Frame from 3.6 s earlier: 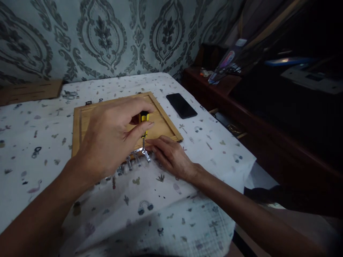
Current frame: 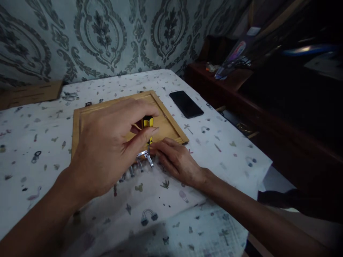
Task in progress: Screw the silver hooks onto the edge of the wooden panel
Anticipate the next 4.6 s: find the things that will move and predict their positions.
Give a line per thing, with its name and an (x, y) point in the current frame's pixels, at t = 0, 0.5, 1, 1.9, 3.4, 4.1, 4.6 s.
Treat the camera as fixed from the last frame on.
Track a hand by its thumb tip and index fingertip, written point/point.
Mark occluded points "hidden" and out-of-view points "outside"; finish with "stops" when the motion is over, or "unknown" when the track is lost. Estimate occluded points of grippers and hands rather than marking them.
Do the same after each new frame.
yellow and black screwdriver: (148, 134) (151, 134) (153, 134) (150, 131) (151, 134) (156, 135) (153, 136)
left hand: (151, 125)/(161, 119) (152, 123)/(159, 115) (155, 127)/(161, 117) (151, 124)/(159, 117) (154, 128)/(154, 119) (160, 132)/(165, 120) (159, 129)/(156, 124)

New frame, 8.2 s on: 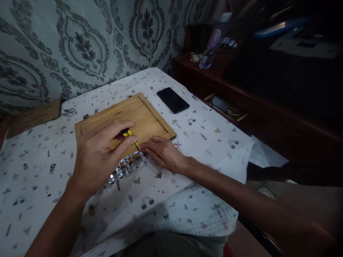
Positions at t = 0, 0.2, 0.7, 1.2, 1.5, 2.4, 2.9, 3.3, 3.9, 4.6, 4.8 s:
left hand: (135, 134)/(137, 125) (130, 134)/(132, 122) (132, 134)/(133, 123) (134, 134)/(135, 124) (131, 134)/(133, 122) (133, 134)/(128, 131) (134, 136)/(135, 129) (136, 138)/(137, 128) (131, 137)/(133, 128) stops

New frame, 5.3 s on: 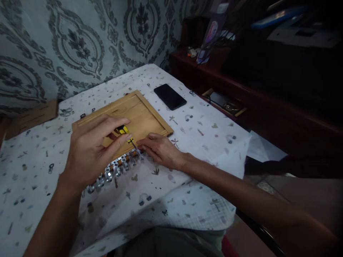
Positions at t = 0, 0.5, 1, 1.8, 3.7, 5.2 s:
left hand: (128, 133)/(132, 122) (127, 134)/(128, 126) (127, 135)/(129, 128) (121, 135)/(127, 128) (132, 115)/(137, 119) (124, 88)/(136, 113)

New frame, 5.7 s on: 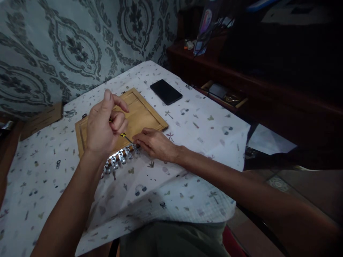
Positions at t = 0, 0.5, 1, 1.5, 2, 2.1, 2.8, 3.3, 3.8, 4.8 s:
yellow and black screwdriver: (121, 133) (120, 135) (118, 129) (115, 135) (116, 134) (116, 134) (121, 132) (125, 131) (129, 133) (128, 134)
left hand: (114, 85)/(126, 112) (111, 89)/(121, 112) (117, 93)/(130, 124) (95, 91)/(112, 119) (98, 93)/(111, 117) (97, 93)/(112, 117) (124, 103)/(126, 106) (135, 105)/(138, 111) (128, 97)/(140, 118) (131, 99)/(132, 111)

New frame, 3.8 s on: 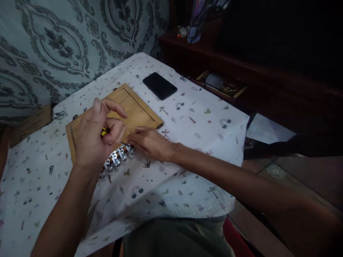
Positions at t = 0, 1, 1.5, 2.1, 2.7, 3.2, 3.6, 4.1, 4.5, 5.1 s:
yellow and black screwdriver: (111, 137) (113, 138) (102, 136) (107, 136) (105, 132) (108, 135) (109, 130) (108, 129) (109, 134) (107, 133)
left hand: (104, 95)/(125, 118) (110, 98)/(116, 110) (79, 98)/(103, 115) (97, 97)/(111, 114) (95, 84)/(114, 113) (90, 88)/(109, 112) (105, 92)/(116, 115) (93, 82)/(113, 109) (96, 84)/(114, 108) (95, 87)/(111, 112)

